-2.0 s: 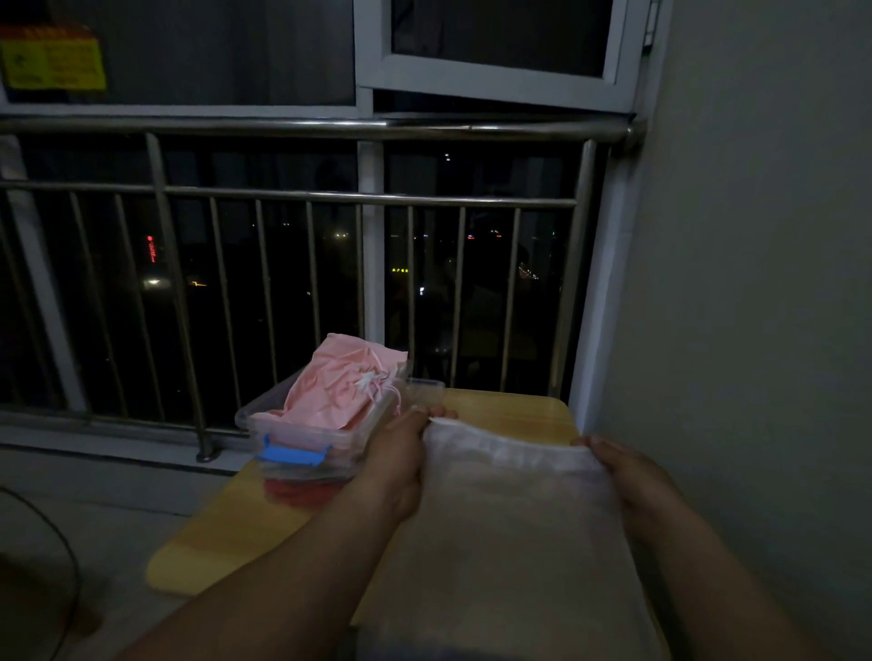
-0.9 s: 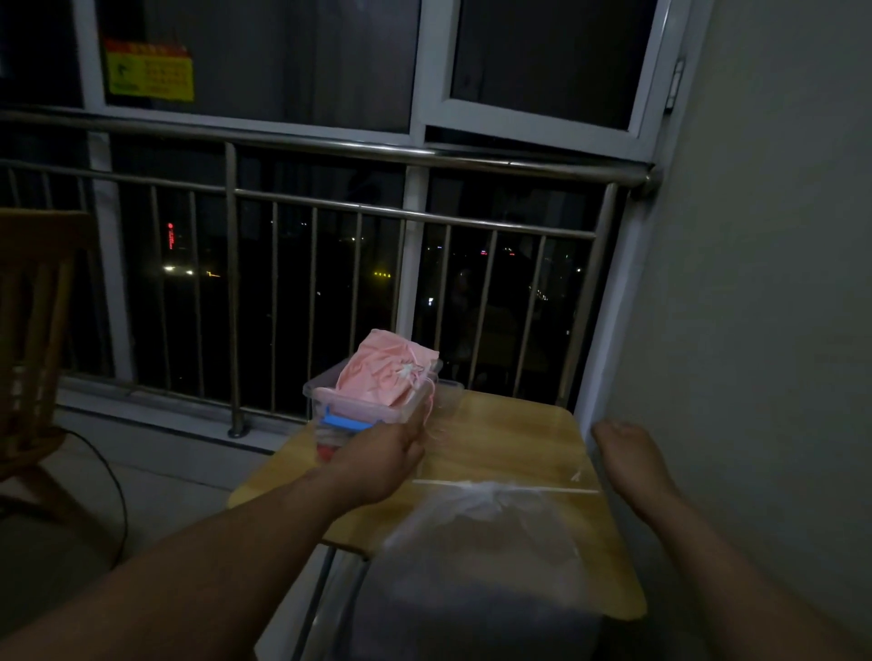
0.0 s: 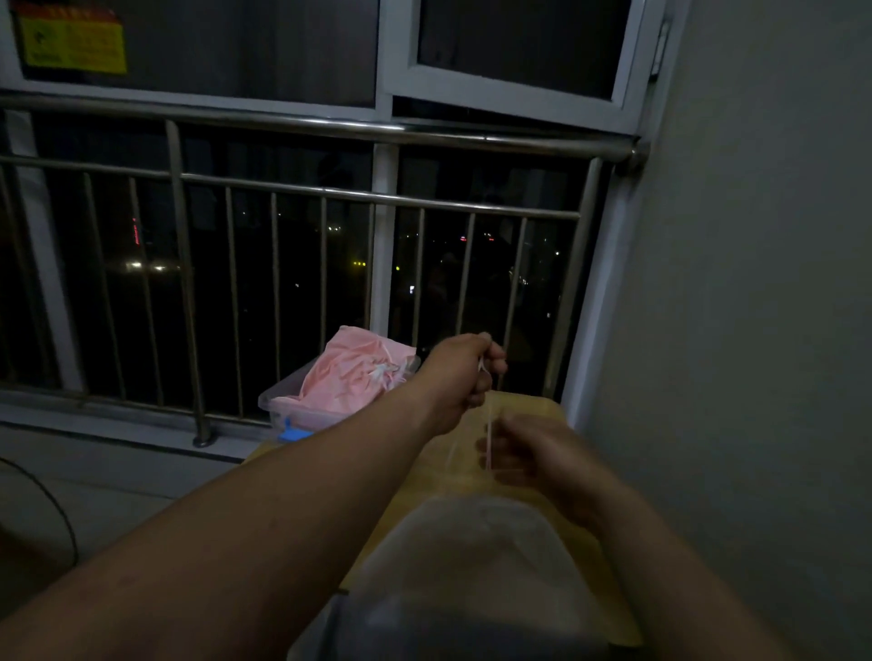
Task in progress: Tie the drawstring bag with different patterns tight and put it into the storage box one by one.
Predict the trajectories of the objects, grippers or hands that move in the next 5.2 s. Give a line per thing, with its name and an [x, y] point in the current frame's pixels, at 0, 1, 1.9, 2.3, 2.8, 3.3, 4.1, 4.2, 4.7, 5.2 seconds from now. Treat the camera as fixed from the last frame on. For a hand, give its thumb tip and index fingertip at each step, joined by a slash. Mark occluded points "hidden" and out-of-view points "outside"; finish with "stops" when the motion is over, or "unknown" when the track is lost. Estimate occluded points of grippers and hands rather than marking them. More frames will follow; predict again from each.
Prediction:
white drawstring bag: [466, 586] [477, 548] [481, 559] [479, 556] [504, 556] [494, 550] [508, 455] [512, 474] [503, 473] [451, 370]
left hand: [482, 337]/[496, 353] [494, 439]/[489, 454] [506, 465]/[502, 470] [504, 464]/[490, 474] [495, 444]/[484, 460] [451, 425]/[444, 440] [439, 432]/[454, 423] [444, 437]/[460, 433] [438, 442]/[445, 423] [382, 373]/[402, 349]
right hand: [507, 413]/[487, 432] [492, 457]/[491, 481] [506, 453]/[505, 457] [497, 449]/[497, 448] [508, 435]/[509, 443] [512, 437]/[516, 452] [576, 461]/[567, 460] [592, 465]/[582, 461] [557, 461]/[551, 452] [494, 334]/[501, 315]

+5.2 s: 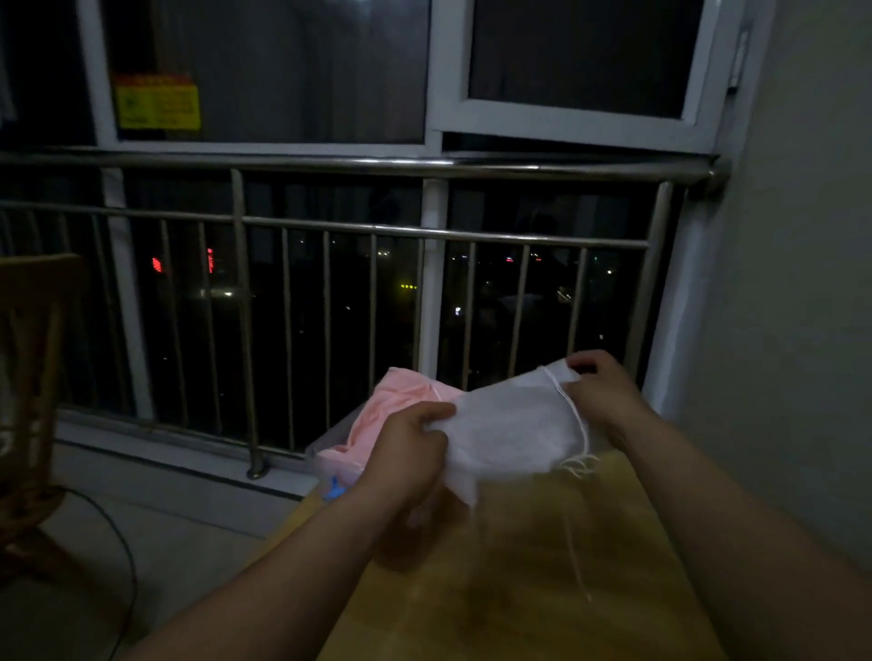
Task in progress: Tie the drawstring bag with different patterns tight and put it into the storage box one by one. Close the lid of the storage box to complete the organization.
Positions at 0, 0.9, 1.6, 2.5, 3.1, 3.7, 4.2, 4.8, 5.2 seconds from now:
white drawstring bag: [510, 428] [419, 464] [448, 479] [456, 453] [457, 453] [466, 449] [460, 457] stops
clear storage box with blue latches: [357, 470] [357, 470] [452, 501] [467, 507] stops
clear lid with blue handle: [466, 432] [466, 432] [466, 432] [466, 432] [466, 432] [466, 432] [466, 432] [434, 440] [440, 426]
left hand: [433, 433]/[455, 405] [419, 457]/[400, 431] [406, 483]/[427, 453] [441, 456]/[413, 486] [417, 470]/[427, 481] [421, 393]/[424, 395] [404, 362]/[407, 377] [393, 395]/[389, 405] [390, 398]/[392, 408]
right hand: [558, 385]/[565, 363] [388, 410]/[390, 403] [460, 450]/[479, 454] [533, 459]/[547, 508] [438, 518]/[445, 539] [501, 407]/[502, 422] [506, 370]/[505, 389] [473, 412]/[488, 440] [486, 391]/[495, 415]

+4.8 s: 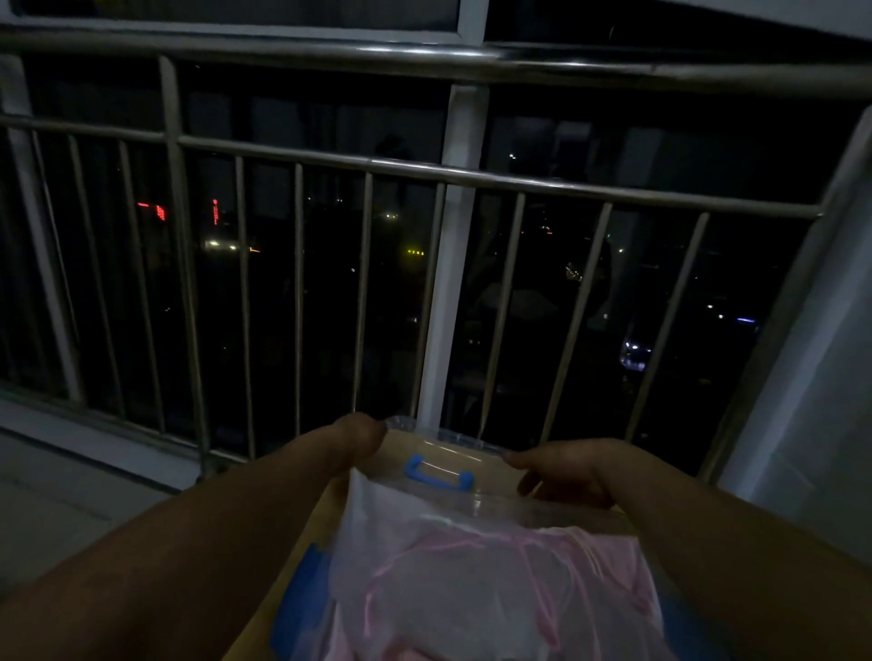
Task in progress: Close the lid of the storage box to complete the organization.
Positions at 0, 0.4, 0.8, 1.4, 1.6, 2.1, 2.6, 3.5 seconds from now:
clear storage box with blue latches: [477, 620] [477, 620] [477, 620] [477, 620] [477, 620] [477, 620] [490, 658] [502, 595]
clear lid with blue handle: [439, 472] [449, 458] [509, 433] [529, 609] [526, 619] [519, 622] [512, 606] [516, 532]
left hand: [383, 421]/[377, 432] [377, 429]/[380, 446] [385, 387]/[370, 402] [353, 501]/[313, 592] [339, 556]/[321, 586] [344, 557]/[323, 555] [349, 541]/[332, 559] [388, 468]/[380, 484]
right hand: [504, 458]/[523, 499] [527, 428]/[539, 466] [631, 440]/[629, 449] [722, 597]/[791, 655] [712, 614]/[718, 630] [705, 628]/[703, 622] [678, 596]/[696, 631] [668, 544]/[672, 558]

